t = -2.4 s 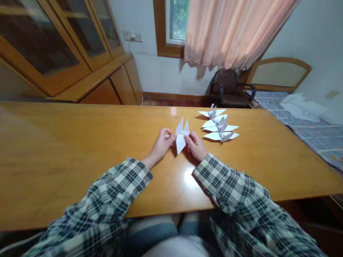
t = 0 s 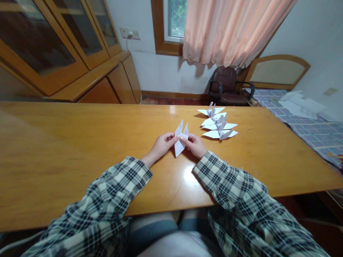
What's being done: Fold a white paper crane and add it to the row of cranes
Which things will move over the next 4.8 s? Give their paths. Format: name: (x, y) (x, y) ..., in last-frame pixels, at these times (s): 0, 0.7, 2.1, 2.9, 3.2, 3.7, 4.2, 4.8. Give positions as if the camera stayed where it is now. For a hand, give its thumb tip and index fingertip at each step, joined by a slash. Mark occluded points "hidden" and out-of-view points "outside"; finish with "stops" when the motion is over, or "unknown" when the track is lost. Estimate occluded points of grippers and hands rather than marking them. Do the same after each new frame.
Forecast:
white paper crane: (181, 138) (181, 140) (179, 135) (180, 137) (182, 140) (186, 146) (187, 148) (186, 151)
left hand: (179, 138)/(177, 141) (178, 138)/(178, 144) (176, 136)/(176, 139) (179, 138)/(177, 141) (182, 142)/(179, 145) (185, 150)/(181, 151) (184, 148)/(182, 152) (185, 151)/(180, 154)

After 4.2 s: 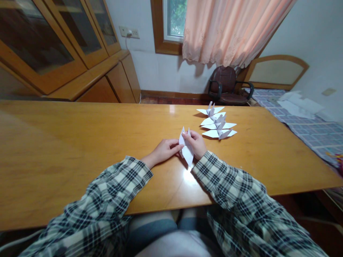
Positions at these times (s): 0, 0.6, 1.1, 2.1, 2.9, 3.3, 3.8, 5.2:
white paper crane: (186, 148) (186, 150) (185, 148) (186, 153) (186, 154) (187, 154) (186, 153) (182, 153)
left hand: (184, 148)/(182, 152) (184, 150)/(180, 154) (174, 134)/(176, 135) (176, 138)/(177, 138) (176, 140)/(177, 140) (176, 141)/(179, 139) (176, 139)/(178, 138) (176, 139)/(175, 140)
right hand: (183, 134)/(184, 138) (184, 133)/(185, 139) (180, 137)/(181, 141) (177, 143)/(179, 147) (179, 139)/(181, 144) (180, 137)/(183, 145) (181, 136)/(183, 144) (176, 142)/(178, 143)

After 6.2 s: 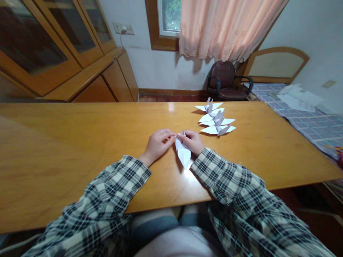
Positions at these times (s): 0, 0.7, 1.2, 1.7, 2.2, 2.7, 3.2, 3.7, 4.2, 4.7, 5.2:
white paper crane: (183, 150) (184, 150) (184, 150) (180, 143) (177, 142) (173, 146) (173, 148) (175, 148) (175, 148) (180, 133) (177, 133)
left hand: (175, 138)/(176, 137) (174, 136)/(175, 136) (177, 139)/(176, 140) (175, 136)/(174, 139) (173, 133)/(172, 131) (171, 131)/(170, 131) (168, 128)/(167, 133) (161, 124)/(167, 127) (170, 131)/(169, 134) (180, 142)/(173, 133) (178, 141)/(173, 131)
right hand: (177, 135)/(180, 141) (178, 134)/(180, 139) (179, 132)/(181, 139) (183, 129)/(179, 128) (180, 133)/(179, 135) (176, 139)/(177, 141) (175, 141)/(176, 144) (177, 140)/(179, 144) (176, 140)/(179, 145) (185, 129)/(188, 131) (190, 126)/(186, 124)

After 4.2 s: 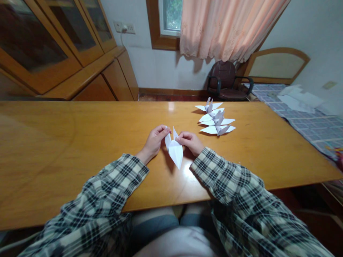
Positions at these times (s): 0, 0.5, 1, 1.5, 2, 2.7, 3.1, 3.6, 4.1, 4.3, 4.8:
white paper crane: (174, 147) (179, 132) (177, 132) (182, 136) (186, 130) (185, 135) (183, 142) stops
left hand: (170, 130)/(169, 133) (179, 141)/(173, 132) (178, 140)/(173, 130) (175, 143)/(181, 134) (182, 142)/(178, 143) (183, 147)/(179, 150) (169, 131)/(172, 133) (174, 136)/(174, 133) (174, 136)/(173, 135) stops
right hand: (176, 139)/(178, 144) (185, 128)/(188, 130) (190, 125)/(185, 124) (182, 132)/(174, 132) (187, 126)/(183, 128) (184, 128)/(184, 130) (180, 133)/(179, 141) (175, 138)/(175, 140) (175, 138)/(176, 139) (176, 137)/(175, 139) (176, 134)/(177, 137)

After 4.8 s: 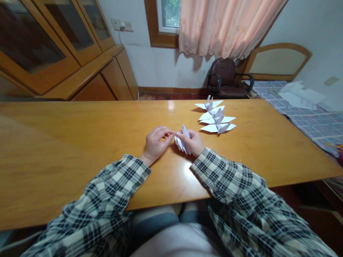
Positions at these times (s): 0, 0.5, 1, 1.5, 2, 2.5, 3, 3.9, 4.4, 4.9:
white paper crane: (183, 141) (183, 141) (184, 141) (184, 141) (179, 139) (179, 139) (177, 138) (178, 135) (179, 134) (181, 131)
left hand: (174, 135)/(173, 135) (173, 136)/(175, 136) (174, 138)/(176, 136) (175, 136)/(175, 136) (170, 130)/(169, 130) (173, 132)/(173, 134) (169, 128)/(169, 131) (174, 132)/(172, 135) stops
right hand: (176, 133)/(177, 136) (178, 132)/(178, 135) (178, 133)/(179, 135) (179, 131)/(178, 135) (179, 132)/(177, 134) (177, 134)/(176, 136) (175, 137)/(177, 141) (183, 128)/(180, 135) (182, 127)/(177, 130) (183, 129)/(184, 127)

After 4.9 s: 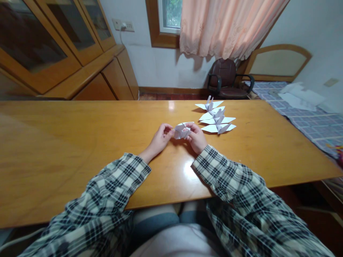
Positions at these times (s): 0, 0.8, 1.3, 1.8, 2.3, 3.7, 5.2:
white paper crane: (182, 131) (182, 130) (183, 129) (181, 132) (180, 134) (174, 133) (180, 136)
left hand: (175, 131)/(173, 130) (174, 131)/(172, 139) (174, 131)/(172, 139) (180, 139)/(178, 135) (175, 132)/(173, 129) (178, 137)/(173, 125) (180, 141)/(176, 124)
right hand: (183, 129)/(184, 127) (188, 125)/(188, 124) (191, 123)/(190, 120) (186, 127)/(185, 124) (182, 130)/(180, 129) (181, 132)/(182, 134) (179, 132)/(180, 139)

